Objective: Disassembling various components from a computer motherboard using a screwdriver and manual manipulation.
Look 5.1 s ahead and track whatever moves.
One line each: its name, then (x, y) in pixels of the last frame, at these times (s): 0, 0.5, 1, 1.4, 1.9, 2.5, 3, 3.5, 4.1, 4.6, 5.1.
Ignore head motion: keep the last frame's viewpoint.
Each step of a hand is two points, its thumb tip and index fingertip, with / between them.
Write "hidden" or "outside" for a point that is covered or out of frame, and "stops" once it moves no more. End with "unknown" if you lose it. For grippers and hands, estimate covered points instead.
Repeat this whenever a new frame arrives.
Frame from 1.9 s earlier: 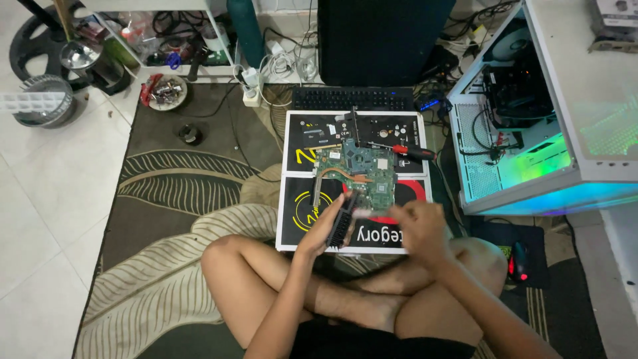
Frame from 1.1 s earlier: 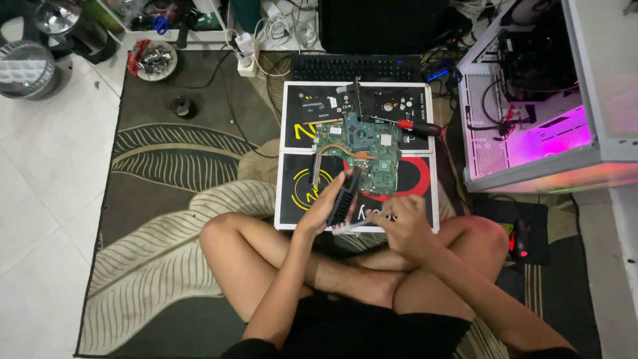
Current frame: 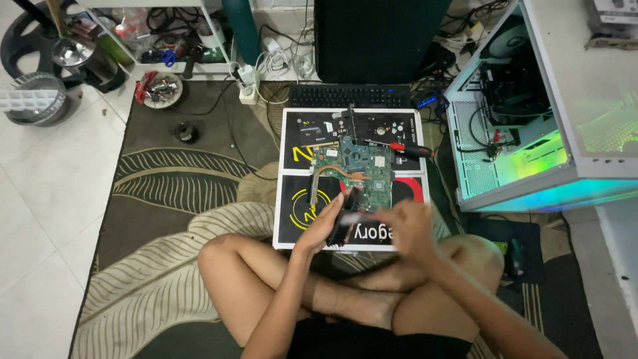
toothbrush: (369, 217) (373, 207) (378, 198) (379, 198) (361, 236) (363, 221) (353, 235) (366, 217) (382, 208) (353, 241) (382, 196)
right hand: (386, 218)/(376, 212) (398, 215)/(383, 202) (396, 212)/(382, 197) (394, 201)/(383, 193) (378, 232)/(359, 225) (383, 228)/(368, 220) (378, 230)/(360, 221) (387, 221)/(376, 217) (397, 215)/(383, 206) (377, 234)/(363, 228) (400, 207)/(384, 198)

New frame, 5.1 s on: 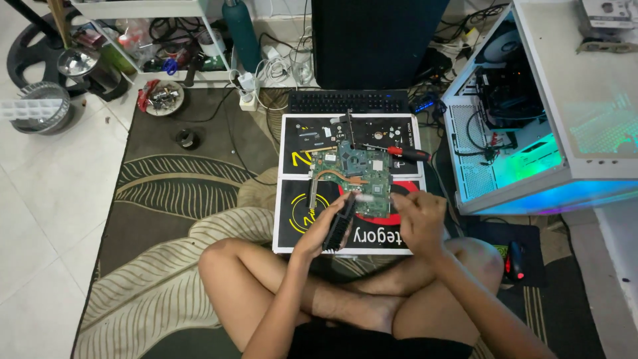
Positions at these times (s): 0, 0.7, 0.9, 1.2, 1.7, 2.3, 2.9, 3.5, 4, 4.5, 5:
toothbrush: (383, 200) (377, 207) (370, 220) (368, 223) (378, 214) (384, 207) (383, 204) (373, 214) (363, 228) (354, 243) (365, 219)
left hand: (341, 202)/(354, 191) (343, 201)/(355, 192) (342, 202)/(353, 193) (342, 202)/(353, 193) (343, 202)/(355, 193) (341, 202)/(354, 195) (341, 201)/(356, 194) (340, 199)/(354, 192) (335, 193)/(352, 190) stops
right hand: (401, 211)/(384, 203) (398, 216)/(383, 204) (393, 225)/(377, 212) (391, 225)/(378, 218) (399, 222)/(386, 213) (398, 217)/(386, 207) (399, 214)/(388, 206) (389, 218)/(376, 209) (384, 231)/(370, 224) (375, 236)/(364, 231) (382, 223)/(371, 216)

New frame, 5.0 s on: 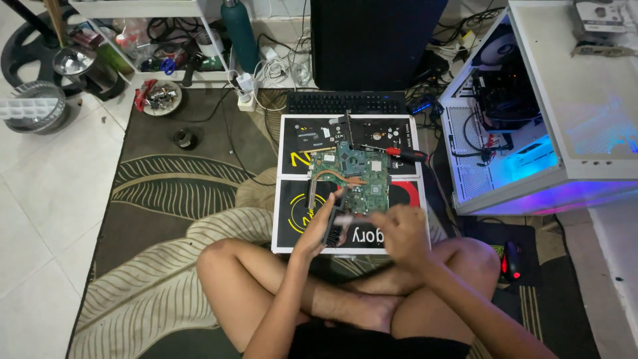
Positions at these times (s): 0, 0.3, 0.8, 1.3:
toothbrush: (363, 219) (363, 216) (359, 219) (344, 248)
right hand: (380, 223)/(370, 216) (381, 219)/(371, 213) (380, 226)/(367, 222) (368, 242)/(351, 236)

